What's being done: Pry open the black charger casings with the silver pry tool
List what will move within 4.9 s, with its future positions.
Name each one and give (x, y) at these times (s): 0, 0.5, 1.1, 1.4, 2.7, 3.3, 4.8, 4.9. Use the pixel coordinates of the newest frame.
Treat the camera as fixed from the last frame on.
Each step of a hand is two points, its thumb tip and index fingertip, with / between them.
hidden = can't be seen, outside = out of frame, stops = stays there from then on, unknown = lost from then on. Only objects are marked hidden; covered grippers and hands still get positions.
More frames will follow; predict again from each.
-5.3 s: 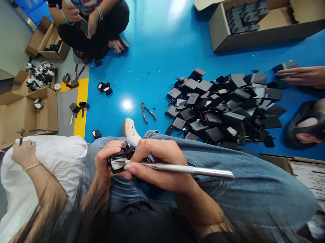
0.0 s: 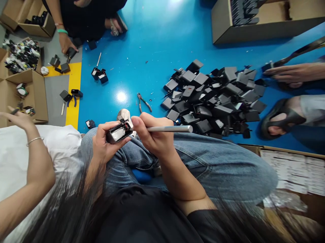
silver pry tool: (162, 129) (158, 122) (155, 113) (155, 111) (193, 129) (211, 134) (202, 158) (194, 160)
black charger casing: (120, 132) (121, 134) (124, 136) (124, 136) (94, 79) (95, 105) stops
left hand: (130, 139)/(117, 125) (132, 141)/(119, 126) (133, 143)/(123, 129) (134, 143)/(124, 129) (97, 88)/(90, 84) (167, 108)/(174, 98) (157, 162)/(148, 132) (155, 160)/(144, 131)
right hand: (132, 116)/(148, 134) (131, 115)/(144, 131) (132, 110)/(146, 127) (133, 109)/(146, 127) (175, 119)/(174, 130) (201, 122)/(193, 133) (178, 153)/(168, 137) (169, 162)/(166, 140)

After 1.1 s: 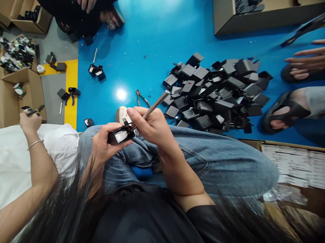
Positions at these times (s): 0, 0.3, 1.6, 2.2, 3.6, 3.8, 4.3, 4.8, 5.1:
silver pry tool: (151, 110) (151, 108) (191, 126) (210, 130) (199, 156) (192, 157) (190, 159) (223, 163) (219, 177)
black charger casing: (121, 134) (121, 134) (90, 77) (89, 104) stops
black charger casing: hidden hidden hidden hidden (154, 146) (150, 146) (139, 142) (142, 146) (145, 151)
left hand: (130, 141)/(119, 127) (131, 141)/(121, 127) (94, 85)/(87, 82) (166, 105)/(173, 94) (155, 160)/(145, 130) (153, 158)/(142, 129) (145, 147)/(142, 131) (148, 153)/(141, 137) (152, 159)/(152, 142)
right hand: (126, 108)/(142, 125) (128, 107)/(142, 125) (173, 115)/(172, 127) (199, 118)/(192, 129) (176, 150)/(165, 134) (166, 159)/(163, 137) (170, 148)/(165, 135) (187, 153)/(177, 150) (182, 164)/(180, 166)

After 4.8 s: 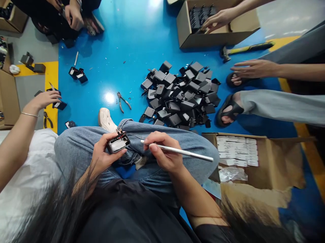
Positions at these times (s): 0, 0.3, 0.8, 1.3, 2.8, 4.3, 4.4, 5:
silver pry tool: (173, 149) (169, 160) (162, 161) (159, 165) (169, 161) (180, 162) (171, 164) (162, 168)
black charger casing: (118, 143) (121, 147) (123, 148) (122, 148) (126, 147) (130, 148) (130, 151) (128, 152)
left hand: (124, 149)/(117, 135) (127, 154)/(125, 138) (128, 157)/(125, 140) (129, 157)/(125, 141) (133, 150)/(118, 144) (133, 156)/(125, 143) (134, 159)/(127, 146) (132, 161)/(125, 147)
right hand: (148, 144)/(143, 143) (144, 153)/(144, 156) (136, 157)/(141, 158) (135, 157)/(139, 158) (140, 147)/(141, 152) (145, 153)/(141, 156) (143, 157)/(142, 158) (132, 159)/(137, 160)

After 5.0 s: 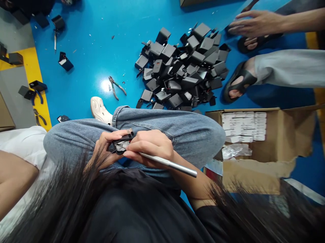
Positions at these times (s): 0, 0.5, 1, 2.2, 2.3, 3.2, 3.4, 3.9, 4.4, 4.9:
silver pry tool: (157, 159) (152, 159) (147, 150) (171, 128) (173, 126) (153, 121) (147, 120) (161, 128) (159, 125) (157, 124)
black charger casing: (120, 144) (120, 143) (119, 140) (29, 119) (11, 97) (53, 54) (26, 31) stops
left hand: (127, 153)/(117, 139) (125, 150)/(118, 137) (124, 145)/(118, 135) (69, 120)/(46, 112) (49, 105)/(25, 100) (67, 61)/(59, 60) (95, 54)/(87, 47) (146, 100)/(148, 92) (148, 99)/(148, 94) (143, 103)/(143, 98)
right hand: (123, 153)/(130, 153) (120, 149)/(128, 150) (119, 144)/(126, 146) unknown

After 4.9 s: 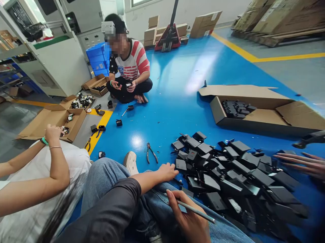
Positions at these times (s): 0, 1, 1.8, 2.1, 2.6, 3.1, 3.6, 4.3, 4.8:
silver pry tool: (188, 207) (170, 212) (172, 214) (188, 223) outside outside outside outside outside
black charger casing: hidden (146, 180) (146, 191) (145, 200) (148, 208) (147, 207) (148, 208) stops
left hand: (174, 179)/(176, 175) (146, 180)/(139, 169) (150, 205)/(150, 179) (153, 220)/(151, 196) (155, 227)/(155, 204) (156, 225)/(154, 205) stops
right hand: (167, 193)/(167, 200) (160, 197)/(157, 182) (159, 204)/(154, 188) (174, 214)/(170, 197) (165, 223)/(163, 218) (162, 220)/(162, 217) (163, 220)/(162, 217) (161, 217)/(162, 218) (159, 217)/(163, 224)

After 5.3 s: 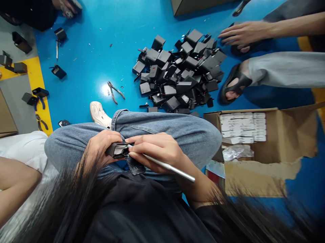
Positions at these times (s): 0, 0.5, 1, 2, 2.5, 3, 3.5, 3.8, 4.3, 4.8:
silver pry tool: (159, 163) (170, 150) (175, 152) (142, 169) (138, 172) (140, 170) (153, 148) (150, 149) (164, 140) hidden
black charger casing: (118, 151) (114, 144) (117, 134) (120, 138) (120, 139) (121, 139) (118, 135) (118, 137) (119, 136) (118, 138)
left hand: (126, 152)/(124, 144) (124, 146)/(114, 136) (121, 138)/(119, 118) (119, 141)/(118, 128) (117, 139)/(117, 128) (119, 139)/(121, 129) (129, 140)/(121, 120) (129, 139)/(124, 122) (129, 141)/(121, 123) (129, 143)/(123, 130)
right hand: (132, 154)/(135, 158) (147, 142)/(142, 142) (151, 142)/(144, 143) (120, 150)/(123, 152) (116, 151)/(122, 155) (120, 149)/(128, 159) (144, 148)/(132, 131) (137, 147)/(128, 137) (151, 132)/(142, 120) unknown

